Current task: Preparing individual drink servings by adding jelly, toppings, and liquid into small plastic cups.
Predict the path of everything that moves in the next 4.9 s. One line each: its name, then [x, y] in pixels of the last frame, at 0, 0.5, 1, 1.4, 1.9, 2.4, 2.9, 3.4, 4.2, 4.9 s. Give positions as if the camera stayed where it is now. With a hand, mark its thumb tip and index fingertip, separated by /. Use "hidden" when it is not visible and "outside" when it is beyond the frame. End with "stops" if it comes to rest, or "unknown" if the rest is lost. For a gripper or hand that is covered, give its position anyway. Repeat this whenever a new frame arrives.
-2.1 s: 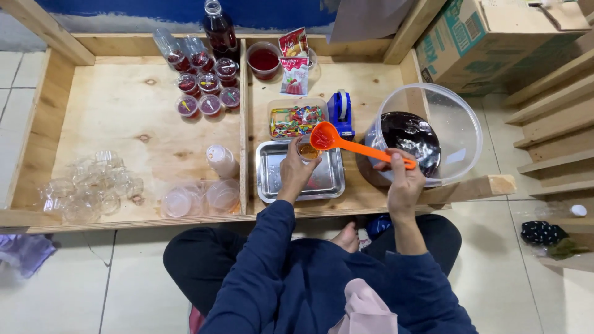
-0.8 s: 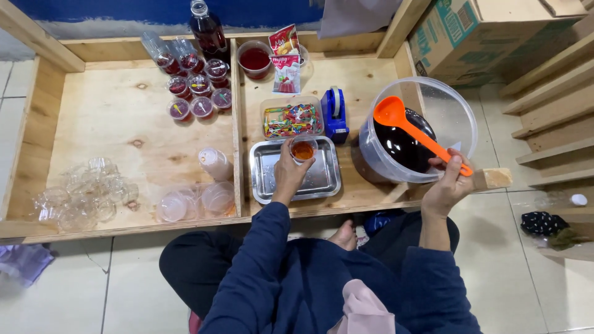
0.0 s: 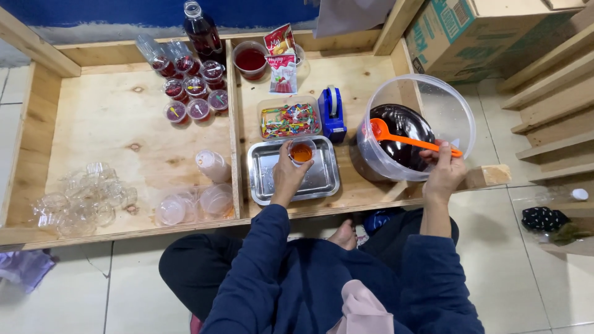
orange plastic ladle: [405, 140] [421, 133] [340, 149] [325, 151] [324, 160] [421, 130] [403, 138] [422, 139] [336, 151] [331, 155]
right hand: [448, 143]/[439, 141] [480, 147]/[468, 142] [378, 161]/[371, 156] [353, 182]/[349, 176] [350, 195]/[345, 185] [456, 151]/[452, 145] [427, 142]/[424, 140] [475, 149]/[466, 147] [369, 168]/[364, 163] [361, 199]/[357, 188]

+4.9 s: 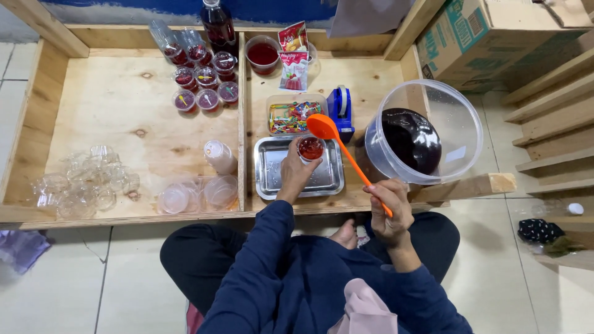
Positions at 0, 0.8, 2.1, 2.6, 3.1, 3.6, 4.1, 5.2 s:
orange plastic ladle: [344, 151] [343, 158] [426, 146] [407, 147] [343, 160] [339, 159] [333, 166] [328, 168]
small clear plastic cup: [310, 148] [310, 150] [311, 152] [311, 152] [307, 152] [307, 153] [308, 153] [295, 160]
left hand: [321, 162]/[300, 138] [322, 161]/[302, 138] [322, 164]/[302, 141] [321, 163]/[301, 141] [320, 164]/[298, 141] [320, 164]/[299, 142] [320, 165]/[299, 142] [306, 170]/[285, 149]
right hand: [372, 197]/[369, 185] [369, 193]/[367, 186] [459, 155]/[456, 153] [460, 164]/[452, 159] [368, 181]/[367, 176] [363, 200]/[361, 190] [350, 213]/[349, 204] [331, 198]/[327, 186]

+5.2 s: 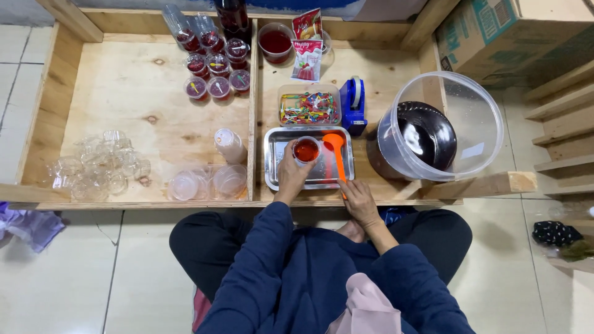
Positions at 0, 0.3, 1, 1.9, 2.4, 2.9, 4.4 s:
clear round plastic cup lid: hidden hidden hidden hidden hidden [224, 175] [262, 167]
left hand: [317, 162]/[295, 140] [316, 163]/[296, 142] [314, 162]/[299, 143] [307, 167]/[295, 142] [260, 169]/[256, 155] [220, 185]/[217, 183] [272, 181]/[268, 179]
right hand: [340, 192]/[337, 179] [336, 196]/[341, 178] [322, 149]/[320, 148] [318, 155]/[320, 144] [270, 166]/[266, 159] [237, 185]/[232, 174] [310, 173]/[307, 167]

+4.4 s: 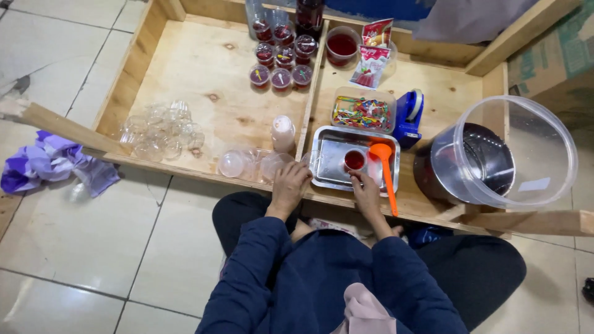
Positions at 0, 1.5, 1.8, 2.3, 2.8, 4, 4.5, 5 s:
clear round plastic cup lid: [307, 162] [360, 151] [361, 153] [357, 155] [358, 155] [355, 156] [355, 156] [351, 159]
left hand: [314, 178]/[311, 175] [355, 152]/[354, 146] [350, 154]/[353, 145] [343, 158]/[345, 151] [346, 154]/[348, 149] [350, 164]/[350, 146] [348, 162]/[351, 146] [341, 155]/[344, 148]
right hand: [351, 178]/[349, 172] [371, 159]/[374, 152] [376, 160]/[374, 154] [373, 157]/[369, 153] [371, 163]/[366, 158] [354, 171]/[357, 145] [352, 170]/[360, 145] [351, 174]/[361, 153]

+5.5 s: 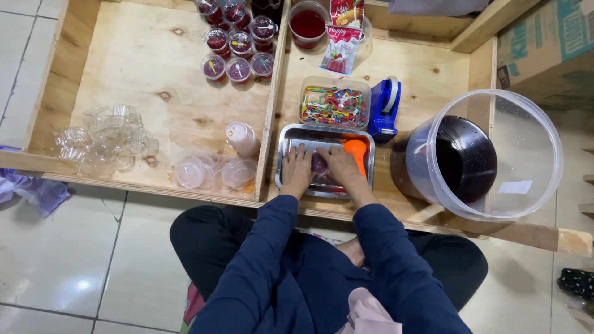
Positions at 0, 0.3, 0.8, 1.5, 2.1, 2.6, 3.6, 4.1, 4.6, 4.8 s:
left hand: [314, 174]/[310, 152] [314, 175]/[311, 152] [310, 163]/[312, 152] [308, 167]/[315, 155] [308, 161]/[313, 154] [309, 159]/[314, 155] [312, 163]/[314, 156] [308, 162]/[317, 154] [310, 177]/[313, 156] [312, 178]/[311, 155]
right hand: [325, 176]/[317, 148] [327, 174]/[317, 149] [320, 176]/[326, 154] [328, 175]/[334, 160] [324, 178]/[320, 148] [322, 178]/[324, 150] [323, 179]/[321, 151] [322, 179]/[325, 151] [324, 178]/[330, 154] [326, 179]/[325, 151]

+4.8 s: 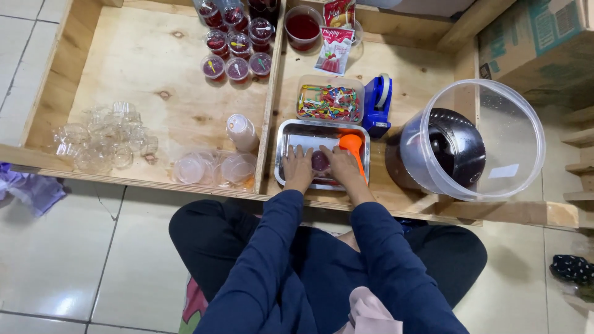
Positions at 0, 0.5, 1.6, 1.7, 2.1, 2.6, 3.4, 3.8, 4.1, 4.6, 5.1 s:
left hand: [312, 171]/[310, 149] [309, 157]/[311, 152] [310, 171]/[311, 154] [309, 171]/[310, 154] [316, 173]/[314, 152] [308, 163]/[314, 155] [310, 171]/[315, 153] [308, 166]/[315, 155] [310, 162]/[318, 154] [314, 178]/[318, 161] [321, 181]/[317, 164]
right hand: [326, 173]/[323, 146] [325, 176]/[321, 148] [322, 176]/[336, 155] [327, 173]/[334, 158] [326, 176]/[325, 150] [322, 177]/[327, 152] [323, 177]/[322, 149] [320, 180]/[324, 152] [316, 178]/[326, 151] [334, 180]/[328, 163] [333, 189]/[326, 165]

